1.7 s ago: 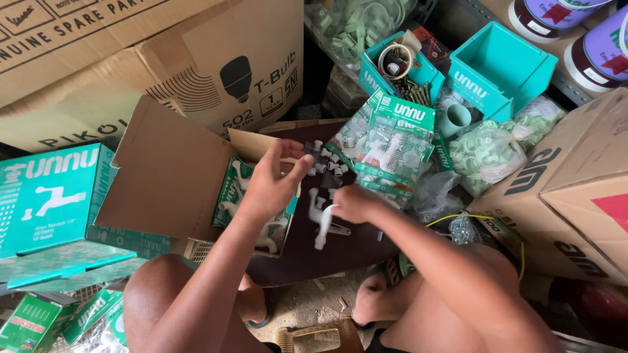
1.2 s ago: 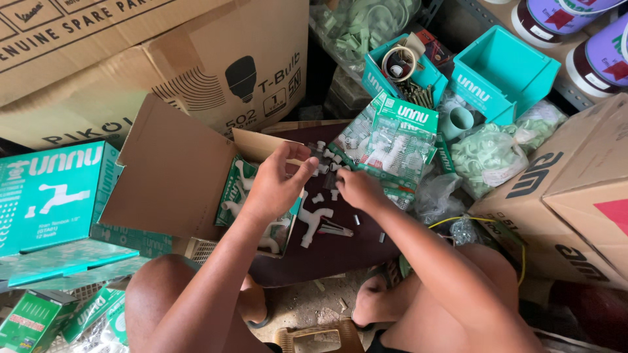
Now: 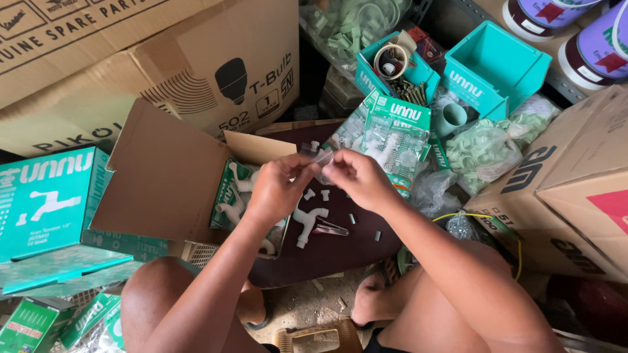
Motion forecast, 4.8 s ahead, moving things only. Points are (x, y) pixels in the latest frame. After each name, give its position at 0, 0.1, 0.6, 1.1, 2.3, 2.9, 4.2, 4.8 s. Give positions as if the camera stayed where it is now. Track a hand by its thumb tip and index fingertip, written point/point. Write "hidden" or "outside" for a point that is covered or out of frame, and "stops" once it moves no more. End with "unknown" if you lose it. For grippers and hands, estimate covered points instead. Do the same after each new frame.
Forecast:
small clear zip bag: (322, 164) (319, 163) (315, 153) (327, 162) (303, 166) (307, 188) (313, 190) (312, 187)
small white hose adapter: (325, 195) (325, 195) (325, 195) (325, 195) (325, 195) hidden (323, 173) (320, 176)
left hand: (319, 166)/(319, 164) (309, 161)/(312, 160) (315, 163)/(314, 166) (317, 179)/(317, 184) (295, 150)/(312, 153) (313, 176)/(305, 174) (326, 182)/(321, 175) (316, 165)/(322, 171)
right hand: (325, 171)/(326, 169) (327, 167)/(325, 171) (328, 165)/(329, 163) (334, 161)/(332, 160) (336, 162)/(332, 161) (328, 196)/(329, 191) (332, 174)/(331, 174) (328, 179)/(327, 175)

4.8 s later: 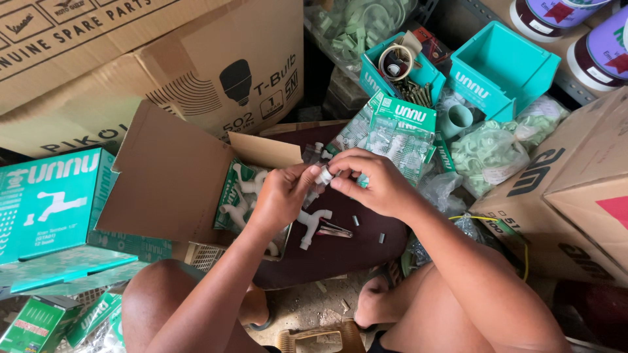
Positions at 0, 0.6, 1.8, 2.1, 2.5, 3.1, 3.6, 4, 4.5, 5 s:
small clear zip bag: (316, 188) (315, 190) (320, 182) (318, 183) (320, 177) (321, 178) (329, 184) stops
small white hose adapter: (324, 176) (319, 183) (321, 180) (318, 174) (316, 183) (318, 183) (330, 188) stops
left hand: (320, 166)/(327, 171) (320, 164)/(336, 171) (330, 177)/(330, 162) (329, 174)/(328, 175) (320, 166)/(320, 162) (317, 167)/(319, 167) (328, 176)/(330, 174) (322, 173)/(322, 173) (317, 168)/(319, 170) (323, 176)/(321, 172)
right hand: (332, 181)/(331, 176) (329, 184)/(328, 180) (328, 193)/(326, 188) (333, 181)/(332, 179) (336, 173)/(335, 152) (342, 170)/(340, 171) (336, 176)/(335, 175) (339, 174)/(336, 173) (343, 171)/(341, 172) (343, 171)/(341, 172)

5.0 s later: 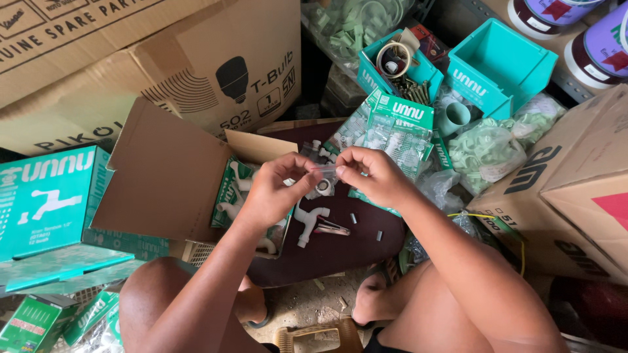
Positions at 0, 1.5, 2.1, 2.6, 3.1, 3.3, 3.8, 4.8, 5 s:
small clear zip bag: (324, 181) hidden hidden hidden (322, 203) stops
small white hose adapter: (323, 186) hidden hidden hidden (327, 203) stops
open cardboard box of faucets: (233, 194) (229, 199) (214, 201) (213, 199) (236, 192) (234, 192) (224, 196) stops
left hand: (319, 176)/(318, 171) (233, 198)/(231, 206) (212, 182)/(201, 172) (222, 174)/(219, 161) (258, 174)/(262, 163) (243, 176)/(244, 178) (217, 170)/(217, 167) (222, 175)/(223, 175) (217, 173)/(217, 168)
right hand: (340, 170)/(338, 171) (334, 207)/(338, 209) (335, 206)/(339, 208) (294, 231)/(274, 225) (284, 237)/(281, 238) (283, 234)/(286, 237) (283, 243)/(286, 239) (285, 244)/(283, 234) (287, 242)/(288, 231)

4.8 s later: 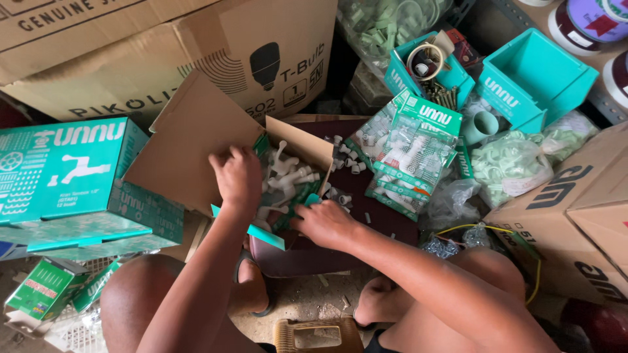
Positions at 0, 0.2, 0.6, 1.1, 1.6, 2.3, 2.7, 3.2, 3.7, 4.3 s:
green and clear UNNU packaging pouch: (259, 157) (258, 158) (250, 147) (300, 136) (330, 101) (360, 161) (353, 147) (356, 192) (358, 195) (356, 203)
left hand: (244, 160)/(245, 160) (240, 158)/(240, 152) (227, 133)/(221, 130) (230, 127)/(231, 119) (284, 130)/(292, 123) (308, 135)/(306, 129) (368, 186)/(362, 154) (338, 208)/(341, 209) (348, 203)/(359, 157) (354, 195)/(374, 179)
right hand: (300, 235)/(299, 225) (302, 234)/(304, 223) (302, 236)/(299, 224) (331, 165)/(328, 160) (371, 148)/(369, 157) (388, 151)/(387, 157) (363, 178)/(351, 147) (354, 191)/(354, 166) (360, 186)/(361, 163) (350, 190)/(355, 165)

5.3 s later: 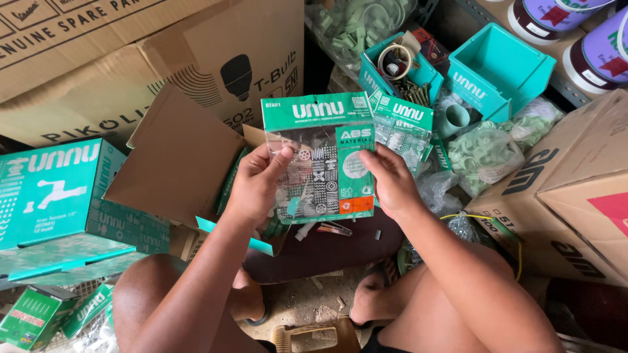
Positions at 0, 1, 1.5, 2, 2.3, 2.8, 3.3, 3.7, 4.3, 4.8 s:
green and clear UNNU packaging pouch: (320, 160) (338, 177) (344, 185) (342, 193) (341, 197) (328, 180) (312, 188) (316, 174) (316, 165) (313, 199)
left hand: (285, 151)/(291, 147) (311, 194)/(326, 192) (317, 202)/(330, 199) (318, 201)/(330, 193) (317, 194)/(329, 180) (309, 172)/(319, 170) (281, 175)/(287, 171) (287, 169)/(294, 157) (290, 183)/(291, 186) (305, 161)/(299, 177)
right hand: (367, 156)/(360, 153) (330, 188)/(331, 159) (338, 179)/(331, 168) (349, 165)/(349, 161) (375, 148)/(371, 152) (349, 170)/(354, 167) (351, 170)/(353, 173) (348, 171)/(352, 169) (368, 158)/(365, 153) (355, 161)/(352, 129)

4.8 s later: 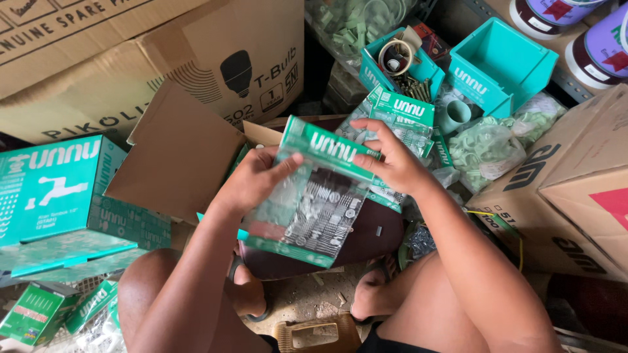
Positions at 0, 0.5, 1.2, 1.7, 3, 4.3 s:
white plastic faucet: hidden hidden (312, 211) (328, 183) (331, 160) (313, 182)
green and clear UNNU packaging pouch: (314, 194) (280, 173) (267, 155) (265, 154) (309, 185) (314, 175)
left hand: (306, 156)/(300, 173) (259, 131)/(262, 135) (240, 119)/(246, 121) (233, 119)/(239, 121) (301, 146)/(304, 149) (313, 146)/(316, 158)
right hand: (356, 157)/(353, 124) (354, 135)/(343, 136) (330, 211)/(330, 207) (340, 181)/(339, 177) (356, 159)/(344, 151) (331, 186)/(328, 173)

